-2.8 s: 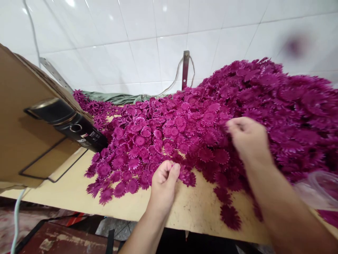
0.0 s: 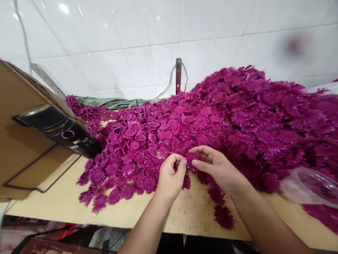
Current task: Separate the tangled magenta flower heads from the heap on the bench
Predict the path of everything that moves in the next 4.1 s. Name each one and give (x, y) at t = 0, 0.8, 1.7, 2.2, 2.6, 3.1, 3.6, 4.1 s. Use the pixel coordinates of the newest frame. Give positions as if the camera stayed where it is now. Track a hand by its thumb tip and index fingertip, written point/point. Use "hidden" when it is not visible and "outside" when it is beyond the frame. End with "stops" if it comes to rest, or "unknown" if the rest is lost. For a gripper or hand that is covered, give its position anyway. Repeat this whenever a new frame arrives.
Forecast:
small clump of magenta flower heads: hidden hidden (161, 121) (178, 157) (275, 152) (309, 185) (325, 182) (203, 163)
left hand: (188, 160)/(186, 165) (179, 162)/(183, 151) (191, 176)/(199, 171) (179, 154)/(179, 162) (195, 173)/(197, 177) (199, 182)/(200, 187) (200, 180)/(201, 188) (203, 167)/(199, 156)
right hand: (190, 162)/(190, 154) (221, 123)/(223, 120) (159, 121)/(161, 124) (181, 148)/(188, 159) (271, 147)/(271, 152) (293, 198)/(299, 200) (316, 179)/(326, 186) (205, 158)/(204, 166)

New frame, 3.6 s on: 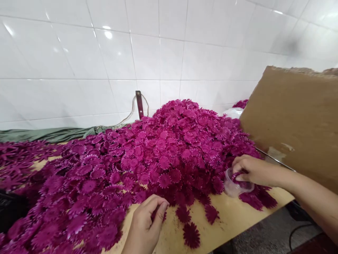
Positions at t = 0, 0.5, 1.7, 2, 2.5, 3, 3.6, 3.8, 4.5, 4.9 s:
small clump of magenta flower heads: (239, 174) (166, 185) (155, 186) (153, 186) (155, 184) (152, 187) (148, 187) (134, 207) (139, 194) hidden
left hand: (165, 205)/(168, 213) (165, 189)/(162, 179) (152, 190)/(158, 179) (148, 191)/(154, 179) (152, 188)/(154, 180) (149, 190)/(152, 181) (147, 184)/(148, 186) (137, 180)/(139, 187) (145, 184)/(148, 189) (138, 187)/(144, 184)
right hand: (236, 173)/(240, 176) (167, 179)/(167, 188) (154, 180)/(159, 192) (151, 187)/(152, 194) (156, 186)/(157, 195) (156, 186)/(156, 196) (151, 190)/(160, 199) (140, 203)/(148, 216) (143, 199)/(147, 193) (151, 177)/(151, 176)

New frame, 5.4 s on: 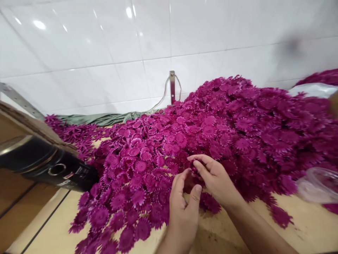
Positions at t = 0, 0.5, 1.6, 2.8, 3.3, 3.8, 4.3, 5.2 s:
magenta flower head: (195, 171) (197, 180) (229, 184) (208, 190) (195, 194) (174, 173) (194, 189) (190, 189)
left hand: (197, 185)/(192, 170) (196, 187)/(198, 172) (208, 176)/(207, 166) (211, 186)/(209, 189) (197, 187)/(190, 190) (173, 169)/(169, 168) (192, 181)/(193, 190) (183, 171)/(181, 178)
right hand: (193, 161)/(189, 161) (201, 178)/(194, 169) (232, 188)/(224, 185) (213, 190)/(207, 184) (209, 196)/(207, 202) (228, 177)/(223, 176) (196, 189)/(188, 184) (218, 242)/outside

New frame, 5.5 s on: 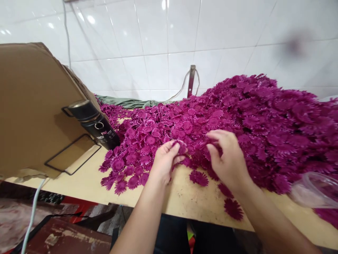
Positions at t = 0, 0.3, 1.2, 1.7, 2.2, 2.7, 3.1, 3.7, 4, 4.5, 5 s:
magenta flower head: (180, 147) (184, 156) hidden hidden hidden hidden hidden hidden hidden hidden hidden
magenta flower head: hidden hidden hidden hidden hidden (190, 160) (191, 166) (187, 157) (192, 160) (193, 171) (188, 163)
left hand: (181, 142)/(178, 145) (189, 153)/(183, 160) (193, 158)/(189, 165) (192, 155)/(188, 163) (197, 158)/(193, 172) (194, 160)/(195, 165) (198, 164)/(195, 169) (188, 151)/(184, 164) (195, 158)/(192, 167) (195, 166)/(189, 176) (190, 156)/(187, 170)
right hand: (212, 148)/(202, 142) (192, 156)/(191, 147) (201, 139)/(196, 141) (195, 146)/(192, 141) (198, 149)/(197, 155) (196, 150)/(195, 155) (213, 130)/(209, 131) (185, 164)/(183, 153) (195, 153)/(191, 156) (216, 125)/(212, 125) (189, 160)/(189, 162)

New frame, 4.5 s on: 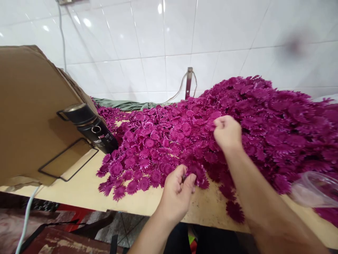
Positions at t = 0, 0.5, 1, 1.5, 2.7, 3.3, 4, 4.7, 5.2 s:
magenta flower head: (194, 174) (189, 164) (183, 155) (173, 161) (189, 158) (175, 146) hidden hidden hidden
magenta flower head: hidden hidden hidden (207, 126) (201, 157) (206, 156) (198, 161) (201, 148) (193, 153)
left hand: (196, 168)/(190, 178) (190, 157)/(187, 172) (188, 156)/(184, 165) (179, 163)/(176, 171) (197, 156)/(198, 158) (175, 143)/(173, 143) (199, 162)/(202, 161) (188, 153)/(186, 160) (197, 157)/(193, 165)
right hand: (216, 126)/(211, 126) (189, 162)/(190, 163) (186, 142)/(186, 146) (206, 126)/(208, 124) (195, 150)/(203, 161) (206, 156)/(205, 157) (200, 151)/(204, 163) (196, 153)/(196, 143) (194, 156)/(197, 159)

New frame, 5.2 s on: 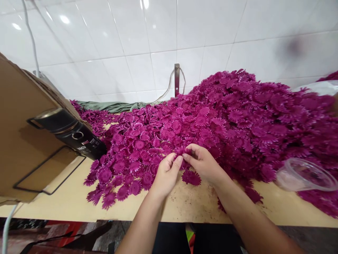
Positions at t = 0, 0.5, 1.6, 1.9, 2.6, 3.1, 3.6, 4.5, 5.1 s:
magenta flower head: (181, 152) (175, 165) hidden hidden hidden hidden hidden hidden hidden
magenta flower head: hidden hidden (182, 173) (183, 162) (189, 155) (185, 156) (183, 165) (176, 153) (177, 160)
left hand: (185, 156)/(183, 164) (180, 162)/(178, 166) (181, 165)/(175, 180) (187, 159)/(184, 165) (189, 166)/(182, 179) (186, 161)/(184, 173) (186, 161)/(182, 167) (179, 158)/(174, 172) (182, 157)/(178, 166)
right hand: (183, 155)/(186, 157) (197, 124)/(199, 117) (205, 123)/(204, 124) (192, 137)/(191, 127) (203, 132)/(202, 136) (184, 151)/(183, 156) (196, 135)/(192, 127) (184, 139)/(182, 142) (182, 159)/(180, 156)

